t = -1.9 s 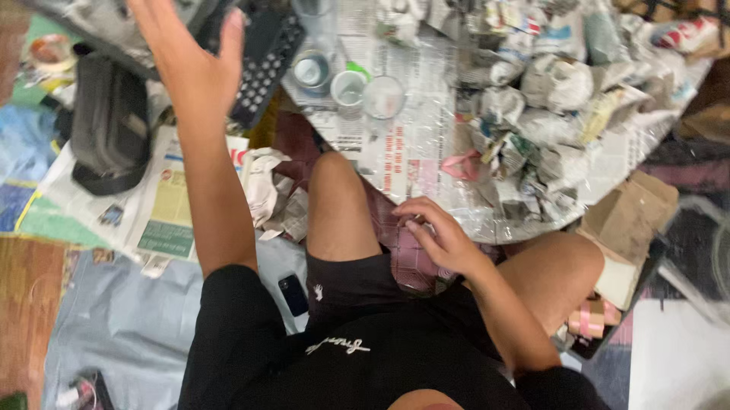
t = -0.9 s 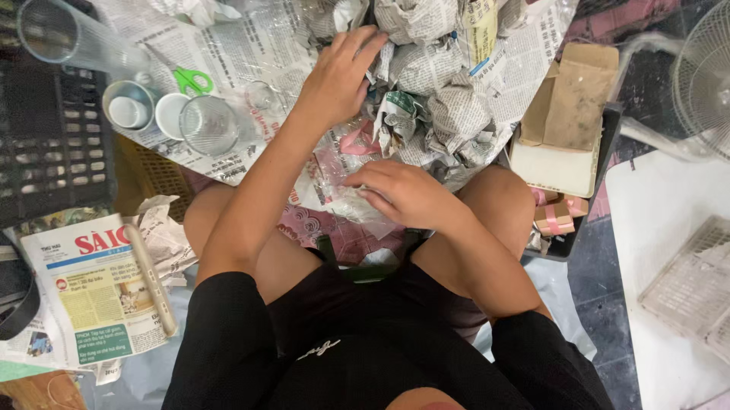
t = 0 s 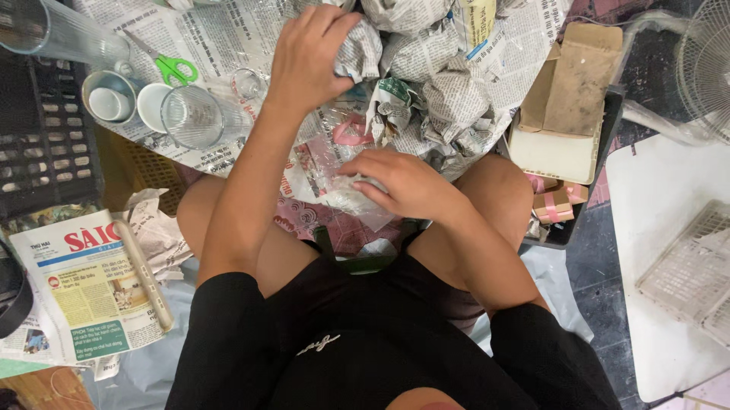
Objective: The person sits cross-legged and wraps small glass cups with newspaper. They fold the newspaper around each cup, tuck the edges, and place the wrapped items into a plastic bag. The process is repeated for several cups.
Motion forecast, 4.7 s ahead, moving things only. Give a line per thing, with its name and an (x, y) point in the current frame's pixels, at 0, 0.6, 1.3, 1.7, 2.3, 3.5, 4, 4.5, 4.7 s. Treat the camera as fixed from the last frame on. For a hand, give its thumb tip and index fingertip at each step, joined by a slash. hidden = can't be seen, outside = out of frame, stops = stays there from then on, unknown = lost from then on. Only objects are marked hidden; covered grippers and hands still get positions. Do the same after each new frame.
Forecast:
newspaper sheet with blue headline: (356, 51) (344, 57) (312, 54) (339, 141) (351, 155) (372, 129) (364, 129) (378, 132) (358, 144)
small white cup with blue rim: hidden hidden hidden hidden hidden (381, 118) (350, 163) (297, 129) (281, 129)
left hand: (347, 75)/(355, 19) (340, 81)/(335, 26) (305, 71)/(286, 28) (316, 149)/(319, 131) (316, 140)/(321, 143) (313, 160)/(298, 159) (355, 188)/(338, 136) (308, 152)/(276, 115) (293, 152)/(261, 115)
right hand: (357, 190)/(344, 173) (363, 146)/(358, 107) (366, 136)/(367, 106) (346, 154)/(344, 116) (377, 143)/(362, 121) (418, 110)/(390, 104) (370, 141)/(358, 121) (417, 117)/(408, 92) (403, 126)/(390, 103)

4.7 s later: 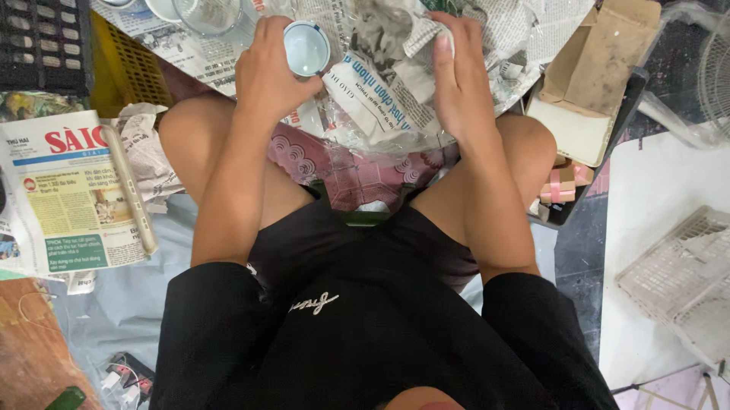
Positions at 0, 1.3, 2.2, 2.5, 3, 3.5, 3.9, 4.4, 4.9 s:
newspaper sheet with blue headline: (384, 77) (357, 170) (373, 163) (367, 154) (369, 139) (370, 141) (364, 141) (375, 165) (368, 171)
small white cup with blue rim: (306, 49) (296, 100) stops
left hand: (315, 77)/(289, 25) (330, 129)/(326, 114) (326, 143)/(325, 138) (317, 133)/(321, 132) (334, 153)/(329, 144) (331, 147)/(330, 143) (319, 129)/(319, 124) (301, 148)/(320, 140) (296, 152)/(308, 163)
right hand: (446, 38)/(433, 18) (398, 151)/(405, 122) (442, 111)/(432, 111) (423, 130)/(430, 106) (426, 117)/(424, 105) (428, 119)/(428, 108) (423, 125)/(421, 114) (421, 136)/(431, 123) (451, 132)/(431, 133)

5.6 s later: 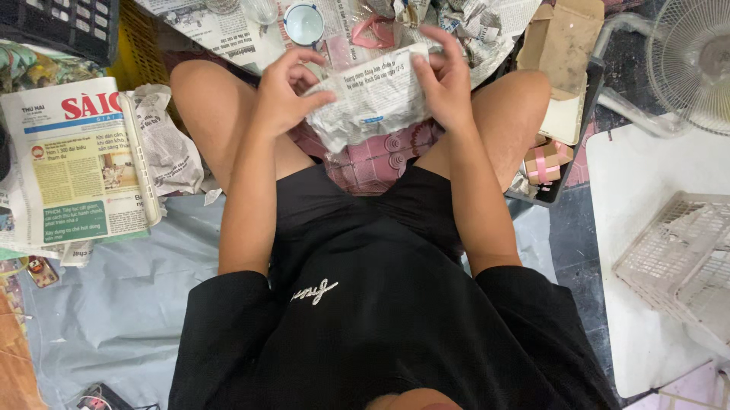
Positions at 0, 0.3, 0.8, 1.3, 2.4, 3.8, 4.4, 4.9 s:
newspaper sheet with blue headline: (368, 100) (359, 124) (384, 104) (380, 102) (379, 115) (361, 78) (362, 89) (362, 97)
left hand: (333, 96)/(321, 65) (361, 111)/(352, 102) (356, 92)/(342, 97) (351, 94)/(350, 74) (365, 117)/(361, 111) (339, 73)/(340, 70) (330, 69)/(329, 58) (316, 75)/(328, 77)
right hand: (412, 58)/(421, 27) (387, 79)/(387, 49) (417, 54)/(414, 53) (407, 62)/(406, 60) (413, 53)/(408, 49) (385, 71)/(382, 65) (387, 73)/(388, 55) (393, 73)/(389, 74)

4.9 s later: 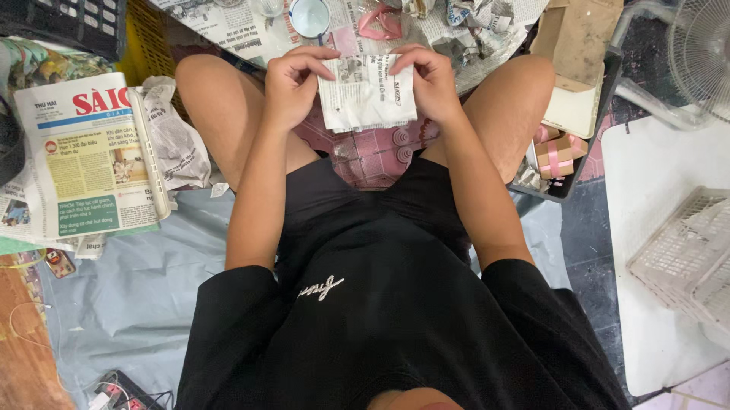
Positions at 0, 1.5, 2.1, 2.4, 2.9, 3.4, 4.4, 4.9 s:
newspaper sheet with blue headline: (366, 92) (381, 118) (368, 75) (370, 70) (371, 79) (379, 86) (383, 100) (368, 76)
left hand: (319, 71)/(331, 73) (369, 120)/(353, 117) (354, 81)/(354, 77) (352, 80)/(353, 71) (349, 78)/(352, 67) (341, 93)/(355, 98) (369, 109)/(372, 95) (362, 87)/(358, 83)
right hand: (398, 67)/(393, 68) (392, 76)/(385, 73) (389, 74)/(408, 29) (388, 65)/(388, 55) (390, 72)/(390, 54) (411, 64)/(398, 67) (393, 64)/(396, 71) (376, 84)/(385, 50)

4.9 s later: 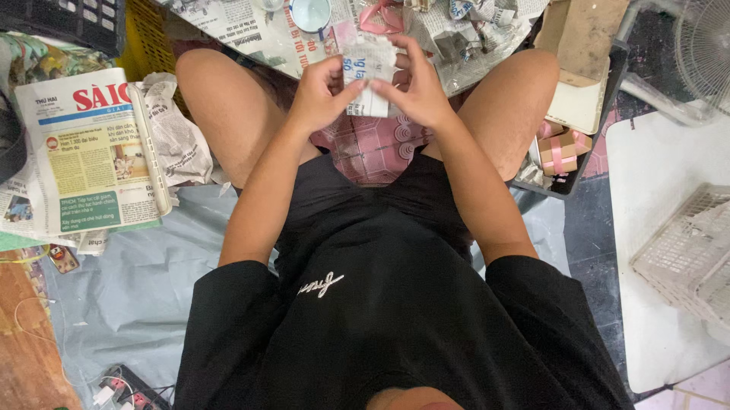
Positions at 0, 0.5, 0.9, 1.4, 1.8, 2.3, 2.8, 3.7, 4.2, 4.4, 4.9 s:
newspaper sheet with blue headline: (370, 74) (378, 81) (374, 84) (372, 94) (371, 81) (367, 83) (368, 86) (350, 111) outside hidden hidden
left hand: (364, 85)/(359, 80) (350, 78)/(353, 68) (343, 81)/(349, 84) (358, 83)/(357, 78) (362, 87)/(359, 80) (347, 87)/(364, 76) (349, 101)/(365, 87) (327, 102)/(327, 89) outside outside outside
right hand: (377, 83)/(387, 48) (389, 75)/(391, 57) (395, 75)/(388, 77) (377, 85)/(381, 67) (382, 72)/(380, 66) (384, 82)/(375, 67) (381, 79)/(375, 69) (370, 127)/(367, 80) (297, 166)/(274, 121) (313, 138)/(287, 96) (453, 14)/outside

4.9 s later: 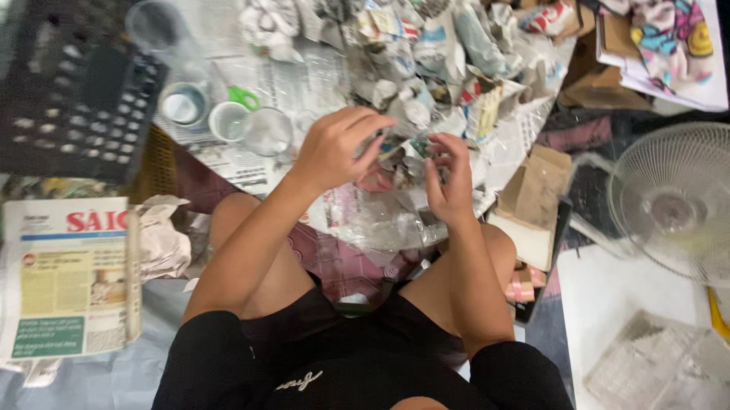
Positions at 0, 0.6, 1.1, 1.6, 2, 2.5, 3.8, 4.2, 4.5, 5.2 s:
slender newspaper-wrapped bundle: hidden (373, 77) (373, 77) (373, 77) (363, 72) (343, 77) (365, 130) (377, 130) (380, 127) (391, 127)
left hand: (380, 139)/(389, 123) (378, 161)/(383, 149) (379, 157)/(384, 147) (381, 156)/(386, 145) (384, 163)/(390, 150) (381, 158)/(390, 140) (348, 121)/(374, 123) (357, 118)/(365, 118) (347, 109)/(377, 120) (348, 114)/(362, 125)
right hand: (430, 161)/(436, 137) (432, 152)/(436, 131) (443, 138)/(456, 114) (395, 119)/(411, 66) (373, 93)/(369, 62) (366, 93)/(363, 72) (390, 158)/(388, 142) (390, 160)/(389, 141) (391, 160)/(397, 154) (373, 174)/(377, 162)

